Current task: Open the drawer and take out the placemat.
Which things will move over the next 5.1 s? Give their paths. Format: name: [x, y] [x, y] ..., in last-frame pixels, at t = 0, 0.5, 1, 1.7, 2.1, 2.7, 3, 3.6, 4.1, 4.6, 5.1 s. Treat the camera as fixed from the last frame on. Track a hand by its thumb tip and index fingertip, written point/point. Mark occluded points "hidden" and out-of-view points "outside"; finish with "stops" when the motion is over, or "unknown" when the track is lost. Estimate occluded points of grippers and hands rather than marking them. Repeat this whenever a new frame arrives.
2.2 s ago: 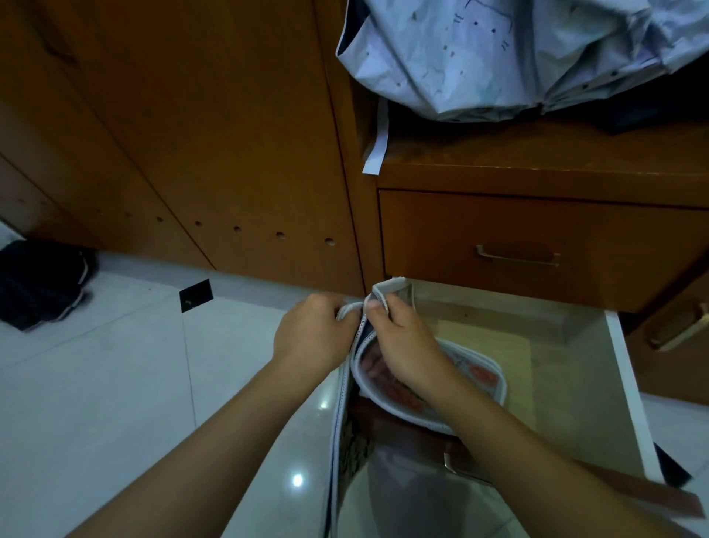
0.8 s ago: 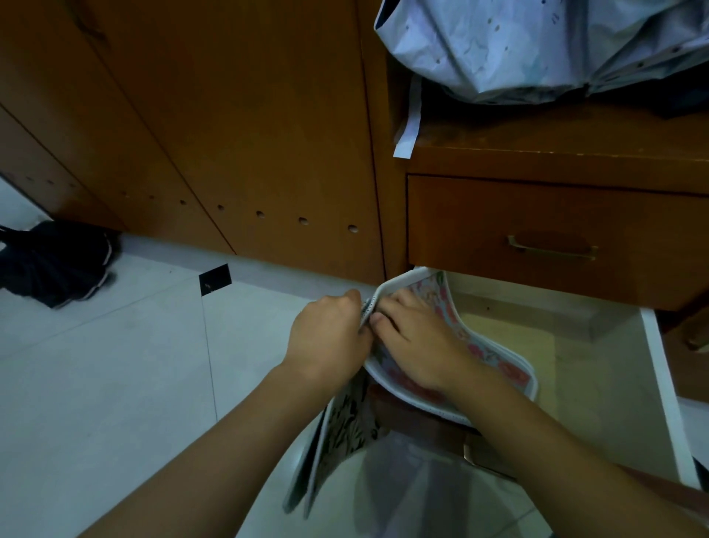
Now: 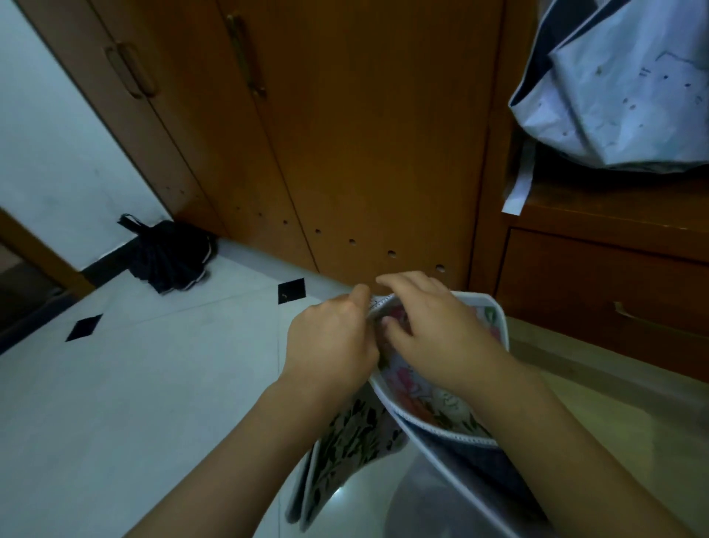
stack of leaf-patterned placemats: [341, 438] [179, 479] [253, 468] [411, 429] [424, 436] [438, 426] [440, 420] [441, 405] [432, 404] [424, 408] [398, 401]
red floral placemat: [432, 377] [255, 396] [306, 430] [441, 405] [448, 411] [457, 408] [458, 406] [461, 384] [451, 389] [441, 391] [423, 386]
wooden drawer with metal handle: [637, 311] [637, 311] [637, 311] [637, 311] [637, 311] [674, 315] [671, 326] [671, 338] [664, 367] [664, 399] [675, 453]
left hand: [375, 310]/[371, 304] [225, 319]/[219, 315] [283, 329]/[281, 323] [436, 321]/[426, 319] [445, 326]/[438, 325] [473, 328]/[459, 327] [470, 324]/[456, 325] [465, 317]/[454, 317] [458, 303]/[443, 306] [454, 304]/[435, 306] [442, 307]/[428, 306]
right hand: [383, 310]/[373, 266] [257, 345]/[250, 277] [295, 353]/[300, 283] [490, 326]/[497, 276] [503, 352]/[517, 302] [603, 335]/[619, 300] [610, 344]/[617, 313] [620, 280]/[633, 255] [614, 303]/[623, 291] [585, 335]/[607, 333] [572, 379]/[604, 385]

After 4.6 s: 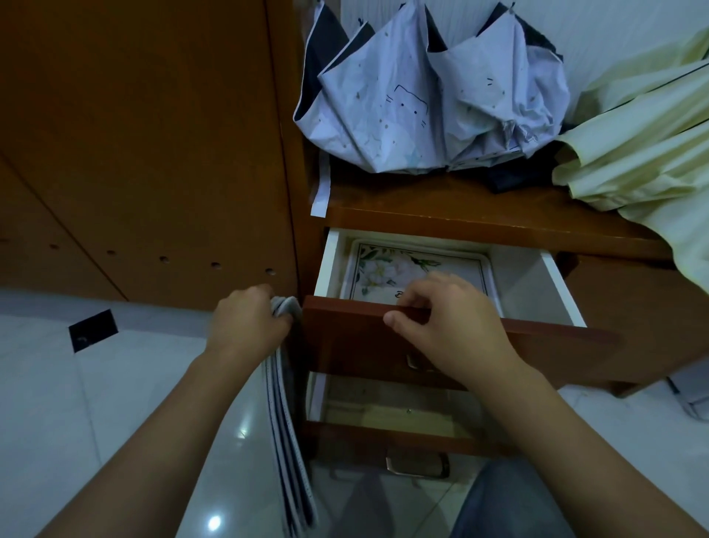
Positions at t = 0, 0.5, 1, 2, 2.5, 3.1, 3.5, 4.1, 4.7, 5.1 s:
stack of leaf-patterned placemats: [277, 416] [250, 421] [272, 416] [241, 420] [258, 417] [252, 415] [244, 409] [224, 409] [74, 397] outside
red floral placemat: [290, 394] [273, 395] [287, 394] [267, 391] [279, 394] [274, 393] [272, 388] [263, 385] [116, 373] hidden
white floral "BeauTiful" placemat: [412, 283] [412, 283] [412, 283] [412, 283] [412, 283] [402, 327] [381, 326] hidden hidden outside
wooden drawer with metal handle: [441, 338] [450, 376] [443, 389] stops
left hand: [288, 307]/[270, 314] [277, 312]/[262, 316] [281, 313]/[270, 316] [267, 310]/[257, 317] [272, 310]/[261, 316] [270, 312]/[260, 318] [271, 306]/[259, 313] [252, 279]/[238, 293] [89, 246]/[83, 240] outside
right hand: [385, 313]/[398, 307] [380, 353]/[401, 349] [364, 321]/[368, 321] [363, 315]/[349, 283] [358, 329]/[338, 283] [368, 291]/[368, 279] [368, 287]/[384, 280] [286, 242]/[293, 231] [136, 256]/[143, 238] outside

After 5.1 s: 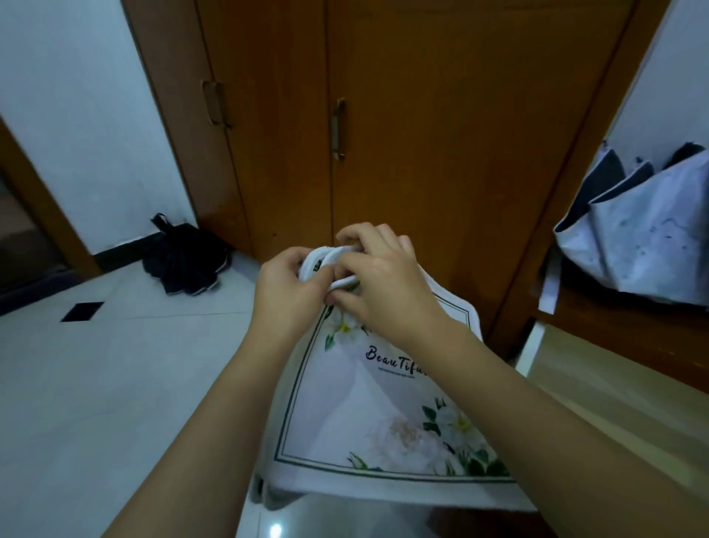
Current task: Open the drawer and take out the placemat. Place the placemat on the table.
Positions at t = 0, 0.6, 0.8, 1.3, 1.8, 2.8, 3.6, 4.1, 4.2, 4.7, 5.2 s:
stack of leaf-patterned placemats: [273, 410] [239, 410] [238, 412] hidden hidden [332, 441] [384, 432] [383, 434] [387, 436] [394, 453] [253, 292]
white floral "BeauTiful" placemat: [393, 364] [358, 369] [355, 370] [310, 361] [331, 381] [391, 403] [420, 420] [418, 420] [422, 419] [425, 426] [336, 298]
left hand: [332, 262]/[329, 256] [312, 263]/[304, 262] [302, 263]/[296, 259] [319, 267]/[317, 274] [337, 299]/[338, 288] [394, 337]/[386, 334] [432, 351]/[416, 343] [431, 360]/[416, 352] [430, 364]/[416, 355] [412, 400]/[400, 400] [299, 265]/[274, 255]
right hand: [326, 294]/[335, 279] [321, 280]/[341, 233] [307, 283]/[323, 246] [315, 295]/[329, 256] [346, 306]/[352, 293] [405, 335]/[401, 320] [458, 362]/[462, 333] [449, 367]/[448, 353] [450, 367]/[448, 355] [456, 369]/[452, 363] [430, 276]/[423, 234]

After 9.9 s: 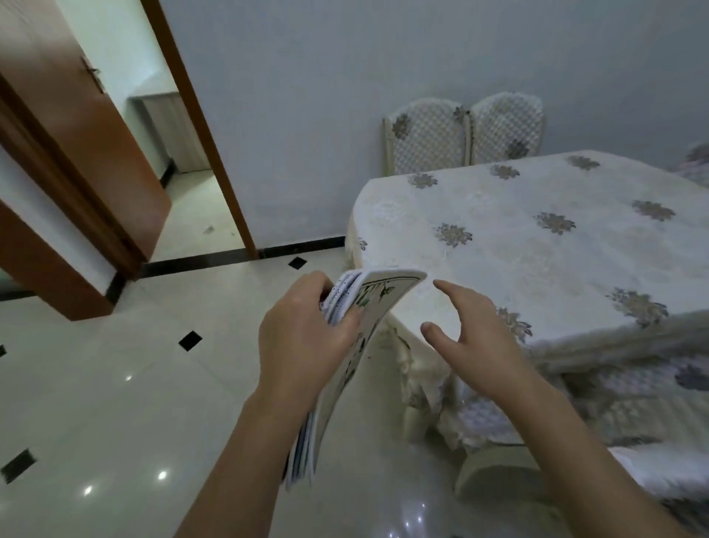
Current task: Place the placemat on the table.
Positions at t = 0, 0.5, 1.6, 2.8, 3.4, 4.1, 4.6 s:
stack of leaf-patterned placemats: [312, 399] [360, 266] [438, 176] [611, 346] outside outside hidden
white floral "BeauTiful" placemat: [352, 349] [408, 246] [483, 175] outside hidden hidden hidden
left hand: [358, 303]/[338, 303] [402, 207]/[391, 203] [491, 151]/[485, 149] outside unknown
right hand: [425, 318]/[435, 275] [439, 229]/[452, 206] [523, 184]/[557, 170] outside unknown

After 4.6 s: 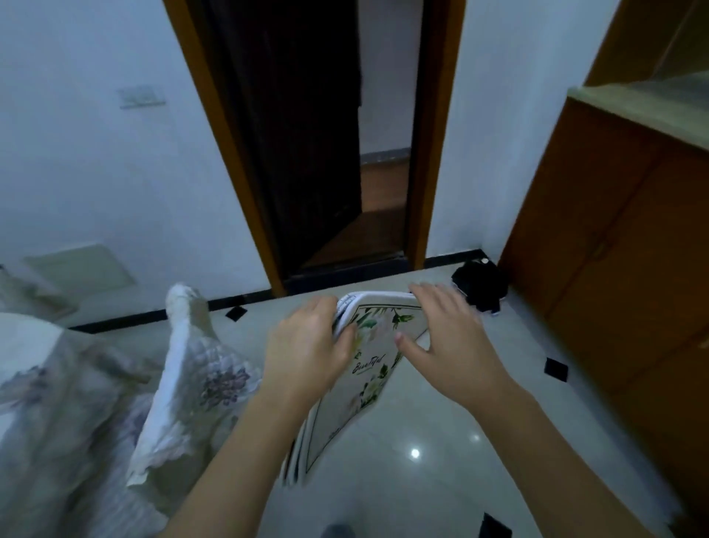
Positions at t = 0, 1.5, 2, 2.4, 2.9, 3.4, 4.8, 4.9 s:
stack of leaf-patterned placemats: [310, 405] [207, 223] [146, 209] [89, 204] outside outside outside outside
white floral "BeauTiful" placemat: [363, 364] [219, 183] [149, 177] [92, 162] outside outside outside outside
left hand: [351, 322]/[338, 321] [201, 169]/[192, 171] [130, 159]/[125, 162] [59, 153]/[53, 157] outside outside outside outside
right hand: [396, 327]/[410, 283] [223, 152]/[220, 137] [153, 148]/[144, 134] [101, 146]/[90, 133] outside outside outside outside

